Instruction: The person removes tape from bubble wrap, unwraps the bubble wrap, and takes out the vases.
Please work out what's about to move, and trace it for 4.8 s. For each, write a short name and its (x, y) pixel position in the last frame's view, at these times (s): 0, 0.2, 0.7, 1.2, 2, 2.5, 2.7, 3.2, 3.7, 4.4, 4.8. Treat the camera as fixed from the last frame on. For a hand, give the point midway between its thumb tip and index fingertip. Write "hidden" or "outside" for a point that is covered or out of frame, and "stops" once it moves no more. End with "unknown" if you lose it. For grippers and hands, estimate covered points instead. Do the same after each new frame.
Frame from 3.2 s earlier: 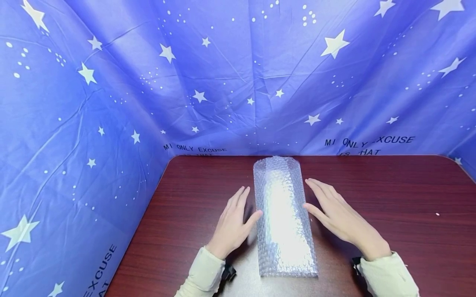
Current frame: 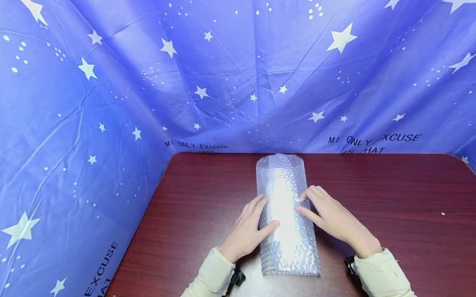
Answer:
right hand: (306, 206) (307, 204) (309, 204) (312, 204) (312, 205) (311, 204) (308, 203) (306, 203) (299, 198) (292, 198) (286, 198)

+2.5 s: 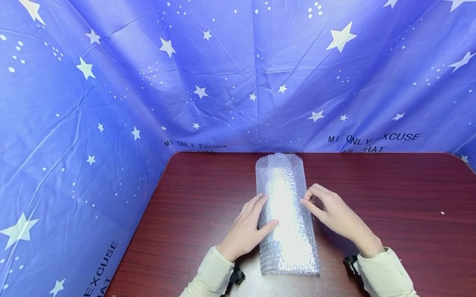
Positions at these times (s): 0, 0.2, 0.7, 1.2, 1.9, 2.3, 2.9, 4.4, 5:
left hand: (279, 207) (279, 207) (280, 207) (280, 206) (280, 206) (279, 205) (277, 203) (261, 197) (259, 196)
right hand: (310, 204) (308, 203) (305, 203) (299, 197) (291, 197) (286, 198) (276, 198) (269, 213) (267, 219)

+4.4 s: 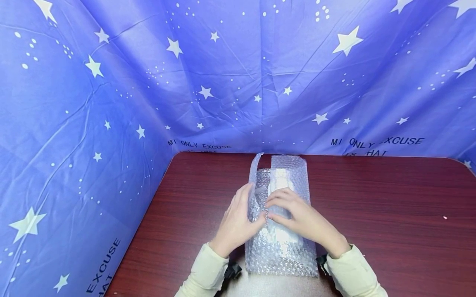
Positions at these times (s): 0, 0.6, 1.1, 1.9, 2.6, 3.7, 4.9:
left hand: (264, 197) (263, 197) (262, 197) (258, 197) (254, 195) (251, 198) (245, 201)
right hand: (272, 213) (270, 219) (275, 220) (287, 216) (298, 216) (314, 214) (328, 214)

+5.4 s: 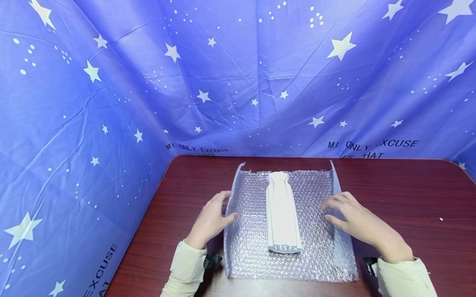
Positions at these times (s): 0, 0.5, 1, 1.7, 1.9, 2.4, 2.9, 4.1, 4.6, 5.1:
left hand: (241, 204) (237, 203) (228, 199) (227, 196) (232, 196) (243, 197) (252, 198) (274, 200) (279, 202) (279, 202)
right hand: (331, 215) (338, 215) (344, 214) (340, 205) (335, 204) (320, 204) (307, 204) (300, 199) stops

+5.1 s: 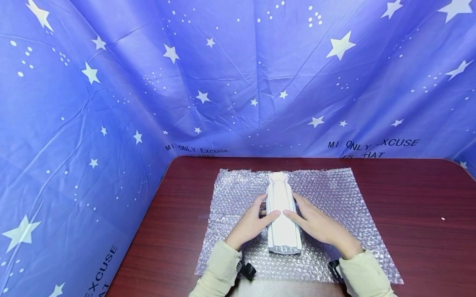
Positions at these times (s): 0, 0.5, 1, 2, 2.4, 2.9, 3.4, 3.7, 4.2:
white ribbed vase: (282, 213) (282, 213) (282, 213) (282, 213) (283, 212) (282, 210) (280, 207) (276, 205) (266, 200)
left hand: (279, 203) (280, 203) (281, 203) (280, 204) (280, 202) (280, 201) (277, 198) (273, 196) (262, 191)

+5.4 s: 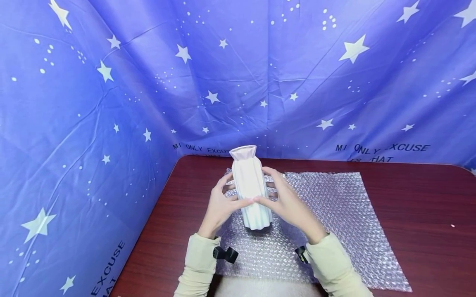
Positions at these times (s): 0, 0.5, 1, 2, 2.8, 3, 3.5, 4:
white ribbed vase: (251, 190) (241, 184) (229, 179) (211, 174) (203, 175) (202, 175) (200, 176) (198, 175)
left hand: (249, 185) (240, 181) (229, 179) (212, 177) (204, 179) (203, 179) stops
right hand: (264, 184) (254, 181) (243, 177) (225, 175) (218, 175) (217, 175) (215, 176) (212, 175)

